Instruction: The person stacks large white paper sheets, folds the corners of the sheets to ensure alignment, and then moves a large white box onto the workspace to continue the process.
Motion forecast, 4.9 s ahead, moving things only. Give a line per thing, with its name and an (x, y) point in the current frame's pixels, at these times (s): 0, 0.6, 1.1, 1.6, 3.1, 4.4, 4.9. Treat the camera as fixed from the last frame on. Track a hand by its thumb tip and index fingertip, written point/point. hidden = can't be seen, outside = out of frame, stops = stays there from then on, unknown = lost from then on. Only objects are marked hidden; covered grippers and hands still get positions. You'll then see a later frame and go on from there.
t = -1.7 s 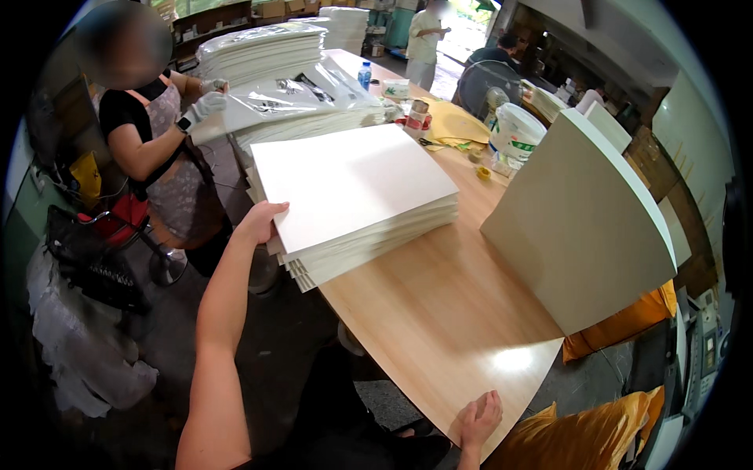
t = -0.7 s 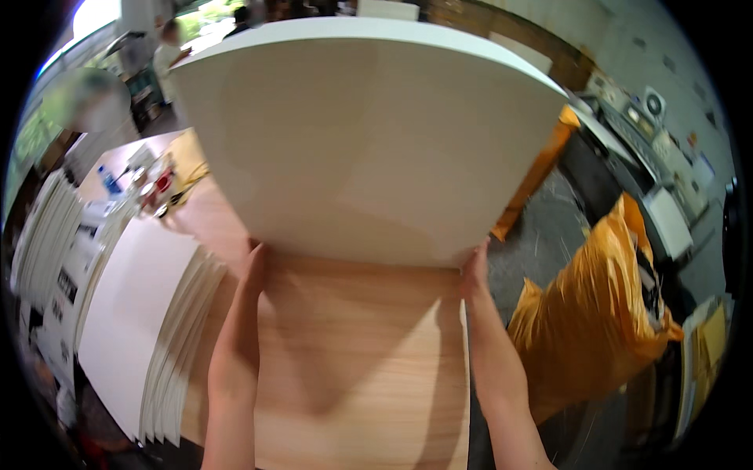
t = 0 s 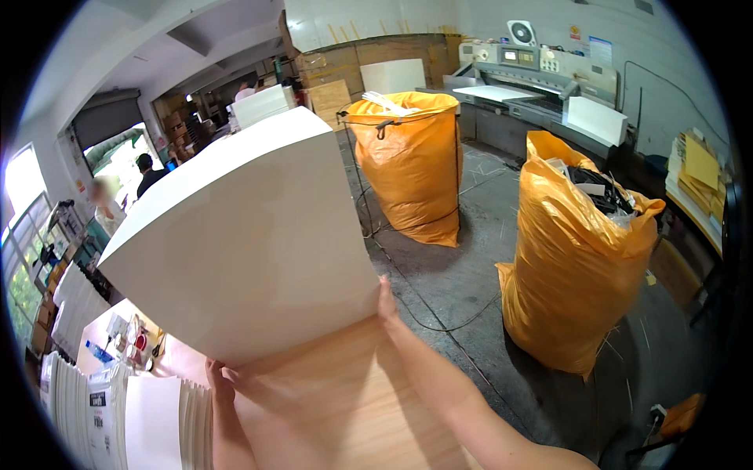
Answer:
tall stack of white paper sheets: (249, 241) (252, 242) (252, 263) (258, 369) (258, 383) hidden hidden
left hand: (222, 362)/(220, 356) (230, 365)/(227, 361) (238, 400)/(231, 390) (267, 457)/(258, 450) outside unknown
right hand: (387, 278)/(376, 280) (394, 280)/(383, 278) (410, 306)/(394, 305) (482, 359)/(464, 354) outside (567, 354)/(541, 362) (657, 314)/(600, 268)

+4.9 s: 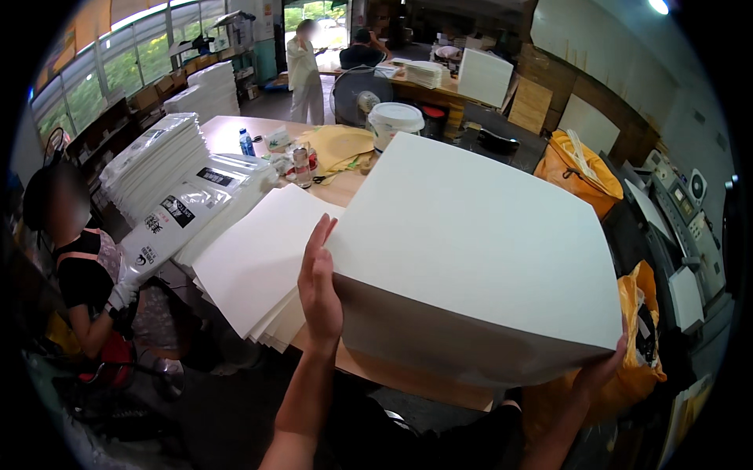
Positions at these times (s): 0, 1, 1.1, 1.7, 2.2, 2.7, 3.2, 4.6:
tall stack of white paper sheets: (471, 264) (509, 273) (514, 274) (534, 273) (556, 272) (570, 281) (569, 276) (560, 281)
left hand: (322, 252)/(330, 220) (320, 266)/(313, 222) (316, 264)/(310, 220) (566, 317)/(572, 311) (576, 292)/(580, 289) (565, 336)/(589, 294) (575, 321)/(601, 278) (573, 329)/(607, 307)
right hand: (628, 340)/(622, 314) (612, 336)/(606, 315) (610, 335)/(606, 315) (610, 332)/(600, 332) (634, 293)/(622, 315) (640, 296)/(631, 320) (649, 298)/(633, 324) (643, 299)/(631, 320)

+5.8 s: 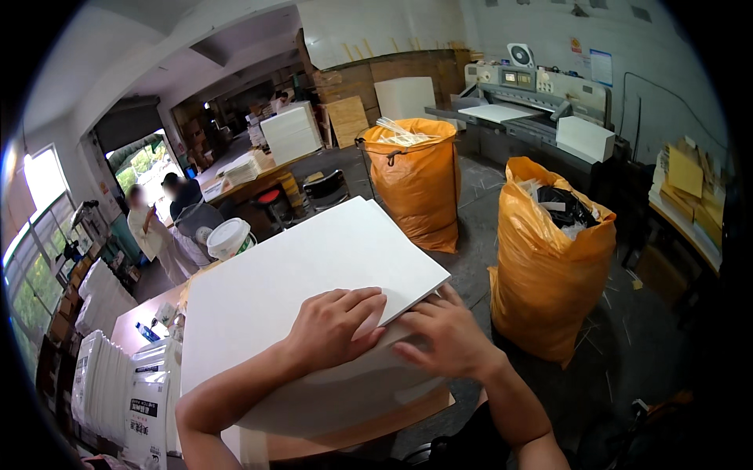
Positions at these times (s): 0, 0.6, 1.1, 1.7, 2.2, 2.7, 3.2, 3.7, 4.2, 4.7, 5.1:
left hand: (380, 330)/(379, 300) (367, 320)/(389, 296) (374, 348)/(391, 299) (374, 342)/(383, 303) (356, 320)/(380, 298) (364, 330)/(382, 301) (371, 346)/(388, 303) (387, 344)/(413, 300) (393, 324)/(393, 276) (373, 321)/(395, 297) (379, 346)/(396, 297)
right hand: (399, 342)/(403, 321) (424, 257)/(439, 283) (434, 255)/(445, 283) (435, 251)/(442, 278) (426, 259)/(434, 285) (441, 250)/(446, 277) (442, 248)/(443, 273) (403, 359)/(396, 334) (452, 303)/(465, 307) (431, 260)/(443, 286) (438, 257)/(448, 285)

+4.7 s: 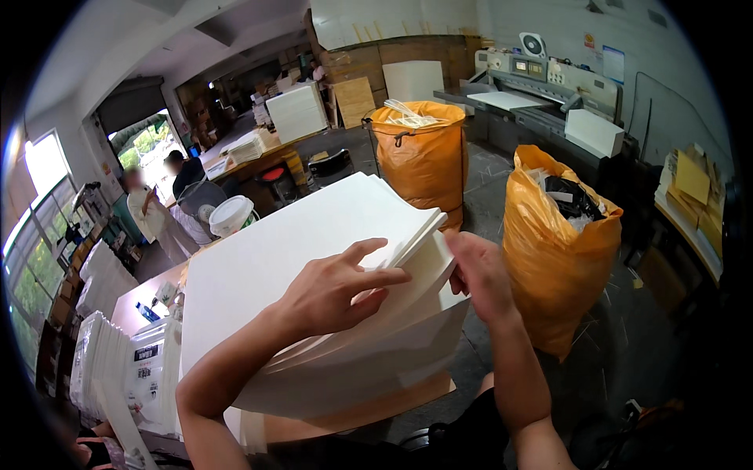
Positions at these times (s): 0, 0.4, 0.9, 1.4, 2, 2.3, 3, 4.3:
left hand: (383, 301)/(407, 276) (388, 328)/(408, 277) (365, 305)/(399, 281) (380, 316)/(399, 281) (383, 321)/(408, 283) (376, 314)/(402, 281) (392, 331)/(424, 300) (390, 316)/(408, 281)
right hand: (445, 240)/(456, 267) (453, 237)/(462, 266) (444, 244)/(452, 270) (458, 237)/(466, 267) (455, 238)/(459, 266) (450, 238)/(456, 264) (413, 335)/(405, 312) (451, 243)/(460, 270)

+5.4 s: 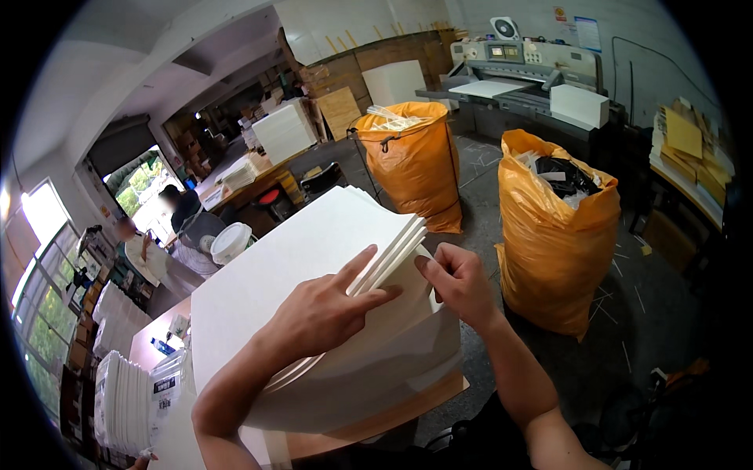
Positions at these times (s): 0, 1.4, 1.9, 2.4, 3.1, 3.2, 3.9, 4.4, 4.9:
left hand: (362, 318)/(396, 292) (369, 326)/(387, 298) (378, 339)/(394, 297) (361, 319)/(390, 289) (376, 341)/(388, 299) (376, 340)/(388, 300) (381, 336)/(387, 280) (379, 323)/(375, 275) (378, 321)/(369, 282)
right hand: (423, 257)/(437, 279) (431, 251)/(439, 272) (432, 248)/(439, 270) (433, 254)/(438, 279) (436, 250)/(442, 272) (451, 248)/(455, 267) (393, 354)/(391, 326) (398, 348)/(402, 322) (470, 349)/(458, 355)

